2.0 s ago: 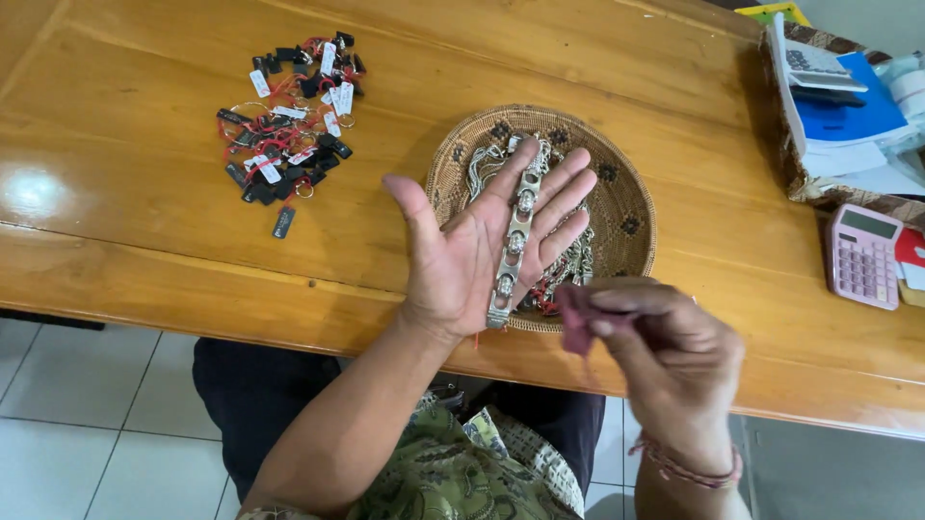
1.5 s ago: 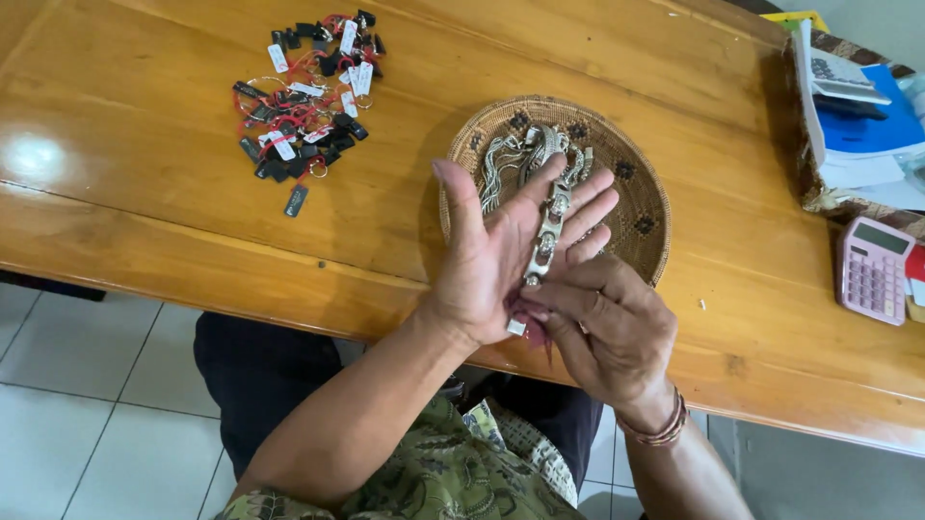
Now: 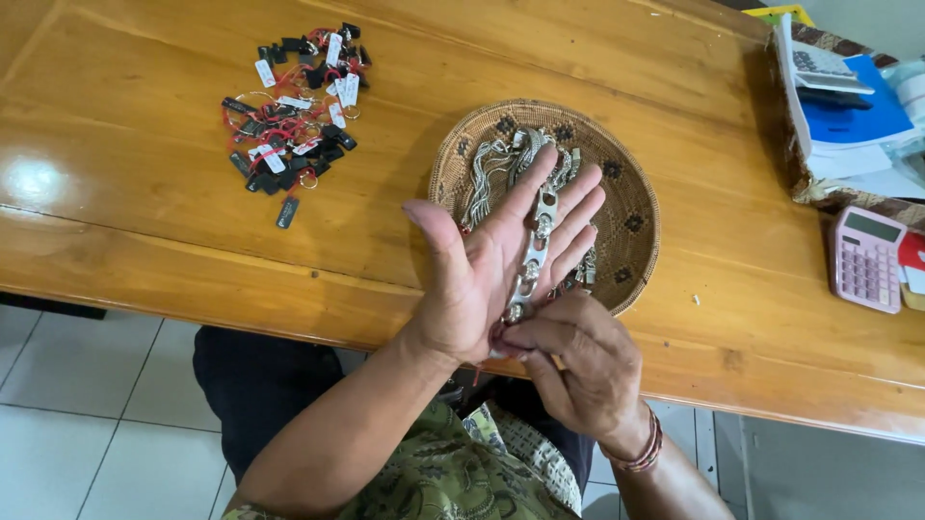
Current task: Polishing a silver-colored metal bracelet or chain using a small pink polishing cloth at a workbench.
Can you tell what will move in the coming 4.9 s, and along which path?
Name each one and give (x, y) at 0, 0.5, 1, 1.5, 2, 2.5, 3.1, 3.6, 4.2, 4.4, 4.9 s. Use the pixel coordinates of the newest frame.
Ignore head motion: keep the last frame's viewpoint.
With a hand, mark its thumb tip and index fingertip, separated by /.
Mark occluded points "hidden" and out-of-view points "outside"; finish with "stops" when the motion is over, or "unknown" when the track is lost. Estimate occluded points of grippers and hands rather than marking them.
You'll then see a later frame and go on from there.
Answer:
silver chunky link bracelet: (533, 260) (541, 280) (529, 286) (537, 305) (538, 291) (542, 298) (538, 324) (551, 339) (543, 311) (555, 330) (541, 299)
pink polishing cloth: (503, 344) (534, 305) (505, 352) (533, 287) (518, 315) (519, 325) (536, 312) (559, 299) (525, 330) (563, 284) (557, 322)
left hand: (411, 209)/(557, 145) (417, 243)/(571, 161) (398, 256)/(551, 164) (415, 287)/(557, 185) (407, 307)/(548, 188) (417, 312)/(550, 195) (411, 336)/(550, 192) (444, 362)/(572, 219) (436, 338)/(555, 217) (443, 365)/(572, 235) (449, 349)/(551, 218)
right hand: (523, 345)/(513, 333) (548, 306)/(553, 292) (532, 353)/(510, 345) (552, 288)/(550, 282) (540, 327)/(530, 313) (541, 342)/(529, 330) (540, 333)/(542, 316) (570, 316)/(570, 308) (534, 351)/(531, 325) (575, 300)/(582, 285) (524, 327)/(542, 327)

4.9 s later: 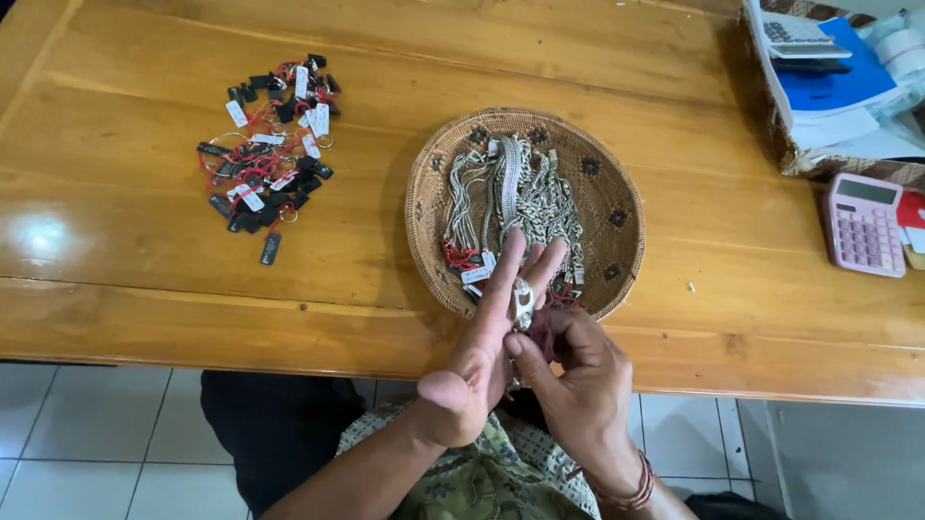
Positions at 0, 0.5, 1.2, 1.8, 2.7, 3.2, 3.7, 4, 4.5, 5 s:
silver chunky link bracelet: (520, 315) (515, 321) (497, 324) (516, 366) (531, 358) (522, 316) (525, 338) (522, 340) (519, 358) (484, 310)
pink polishing cloth: (545, 332) (538, 326) (527, 355) (509, 334) (526, 324) (514, 350) (523, 300) (525, 296) (528, 330) (636, 254)
left hand: (418, 385)/(517, 236) (492, 311)/(522, 327) (402, 271)/(544, 244) (402, 290)/(563, 259) (416, 317)/(577, 275) (406, 313)/(571, 267) (447, 357)/(562, 269) (543, 382)/(554, 270) (524, 379)/(567, 316) (502, 339)/(543, 295)
right hand: (513, 341)/(531, 339) (515, 341)/(526, 355) (534, 371)/(528, 364) (510, 353)/(509, 342) (541, 328)/(539, 319) (527, 359)/(524, 349) (538, 310)/(544, 298) (540, 304)/(542, 294) (529, 349)/(534, 336) (664, 247)/(663, 252)

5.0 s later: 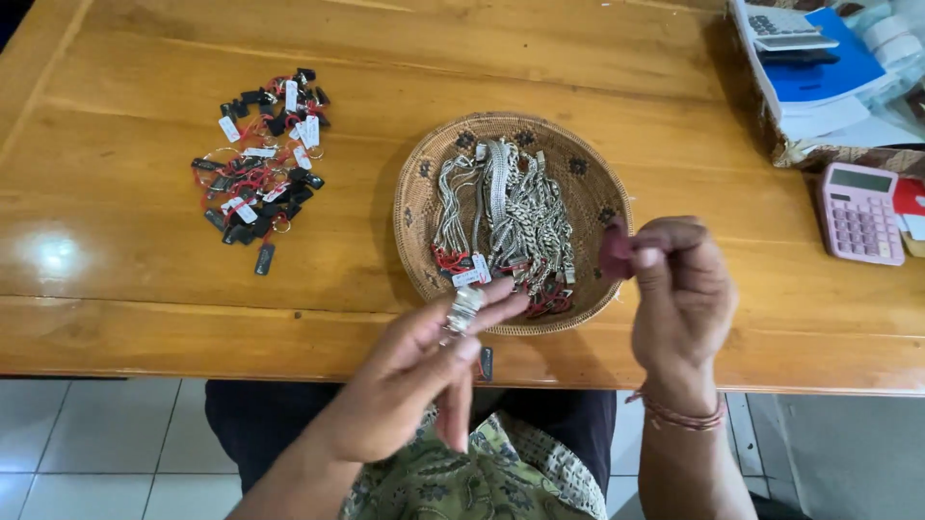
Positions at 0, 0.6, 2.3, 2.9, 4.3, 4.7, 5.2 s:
silver chunky link bracelet: (461, 313) (319, 289) (369, 209) stops
pink polishing cloth: (616, 253) (586, 318) (535, 191) (559, 157) hidden hidden (613, 222)
wide silver woven bracelet: (499, 183) (499, 183) (499, 183) (520, 136) (733, 168) (748, 246) (577, 254)
left hand: (477, 341)/(520, 297) (329, 235)/(360, 252) unknown
right hand: (642, 245)/(642, 250) (556, 325)/(571, 310) (509, 199)/(519, 203) (526, 155)/(546, 163) (716, 164)/(726, 147) (711, 242)/(687, 242) (576, 215)/(559, 220)

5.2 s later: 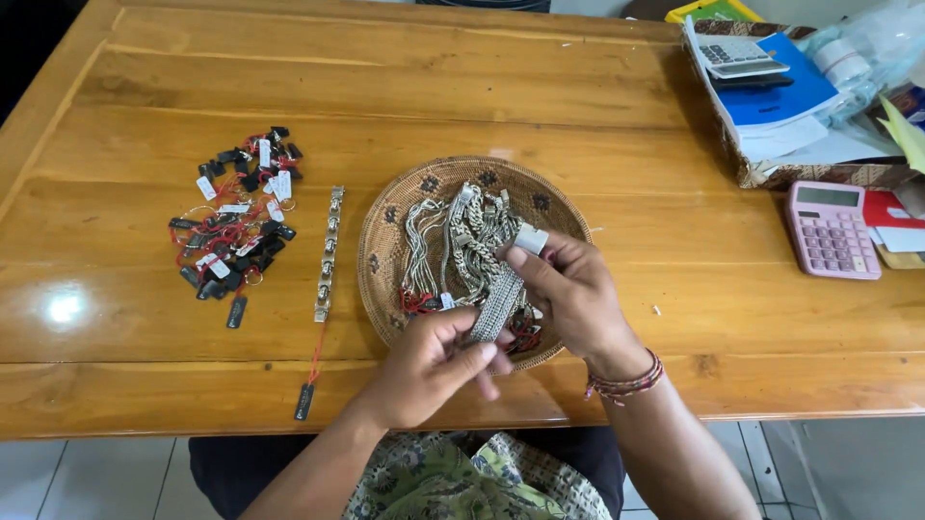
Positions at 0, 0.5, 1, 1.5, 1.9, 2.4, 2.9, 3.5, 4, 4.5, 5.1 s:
pink polishing cloth: (549, 260) (560, 268) (523, 284) (501, 297) (503, 319) (492, 334) (500, 331) (499, 321) (488, 285) (496, 295) (489, 302)
wide silver woven bracelet: (499, 299) (453, 255) (451, 280) (443, 283) (461, 299) (449, 299) (436, 314) (440, 292) hidden hidden hidden
left hand: (494, 344)/(510, 340) (460, 268)/(476, 271) (495, 293)/(493, 272) (479, 281)/(482, 296) (507, 323)/(509, 331) (456, 322)/(488, 305) (490, 337)/(489, 317) (447, 310)/(478, 312) (484, 313)/(504, 286) (492, 321)/(506, 312) (496, 332)/(506, 337)
right hand: (512, 255)/(498, 260) (568, 264)/(554, 235) (549, 257)/(540, 257) (523, 306)/(507, 274) (514, 319)/(495, 301) (513, 332)/(501, 296) (519, 341)/(498, 301) (514, 303)/(504, 305) (499, 287)/(499, 267) (498, 292)/(486, 281) (489, 300)/(492, 301)

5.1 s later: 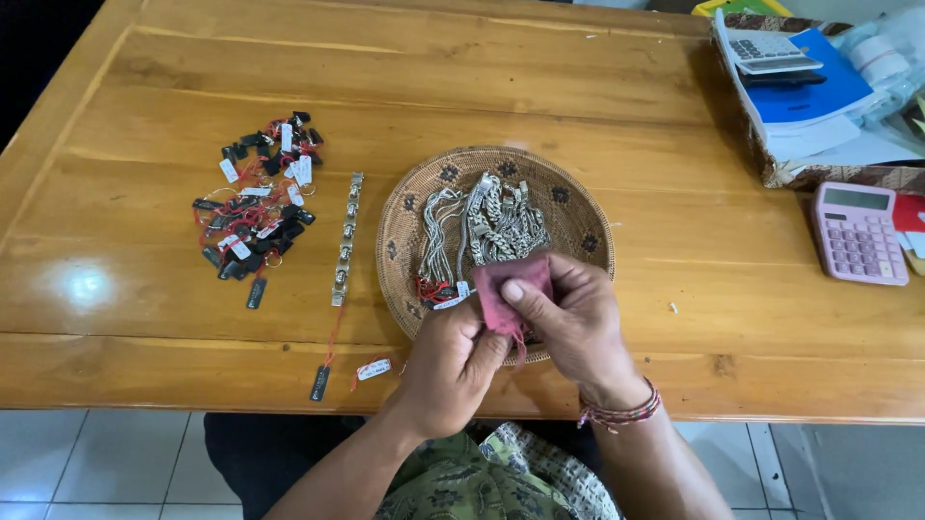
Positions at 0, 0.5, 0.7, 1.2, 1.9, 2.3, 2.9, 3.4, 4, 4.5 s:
pink polishing cloth: (509, 292) (522, 336) (517, 331) (519, 310) (535, 298) (521, 311) (525, 314) (514, 323) (513, 321) (525, 283)
wide silver woven bracelet: hidden (519, 311) hidden hidden hidden hidden (505, 335) (485, 324) (486, 324) (490, 329)
left hand: (516, 321)/(525, 327) (516, 342)/(505, 364) (530, 349)/(518, 363) (525, 337)/(512, 353) (532, 334)/(527, 320) (519, 336)/(525, 356) (506, 334)/(523, 361) (490, 298)/(509, 344) (493, 302)/(503, 349) (493, 291)/(511, 340)
right hand: (509, 289)/(512, 291) (522, 328)/(521, 316) (528, 325)/(543, 325) (523, 313)/(532, 308) (542, 295)/(528, 273) (531, 309)/(511, 299) (520, 294)/(501, 306) (515, 301)/(502, 278) (509, 306)/(500, 287) (527, 281)/(508, 274)

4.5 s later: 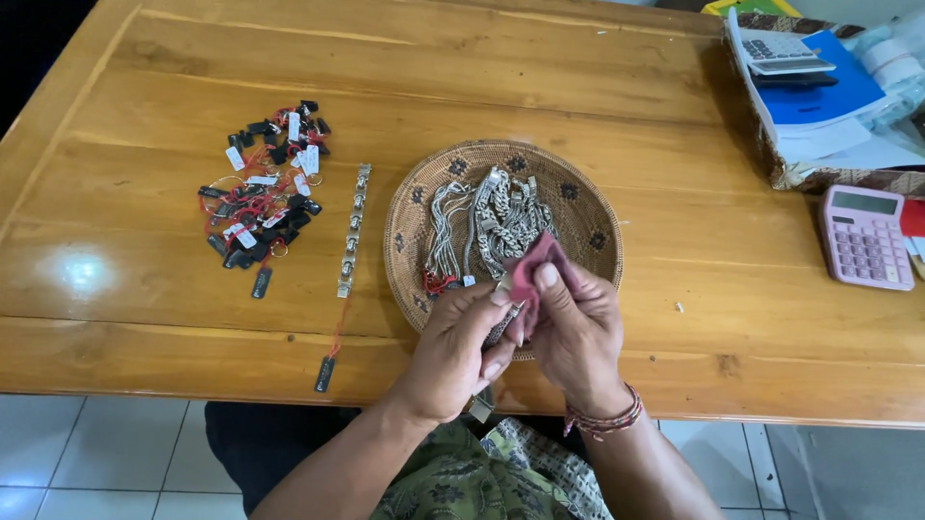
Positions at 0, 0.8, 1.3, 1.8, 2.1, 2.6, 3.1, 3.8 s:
pink polishing cloth: (536, 277) (544, 292) (557, 304) (545, 289) (544, 291) (546, 291) (554, 298) (551, 290)
wide silver woven bracelet: (500, 324) (532, 307) (529, 320) (526, 332) (523, 313) (520, 326) hidden hidden
left hand: (504, 285)/(521, 335) (538, 321)/(543, 341) (539, 322)/(552, 325) (545, 334)/(544, 347) (540, 327)/(541, 342) (540, 328)/(531, 356) (536, 321)/(523, 354) (534, 322)/(527, 349)
right hand: (539, 275)/(519, 268) (554, 281)/(542, 286) (541, 306)/(542, 295) (536, 292)/(541, 297) (554, 280)/(541, 277) (537, 304)/(528, 291) (541, 309)/(531, 298) (538, 300)/(526, 298)

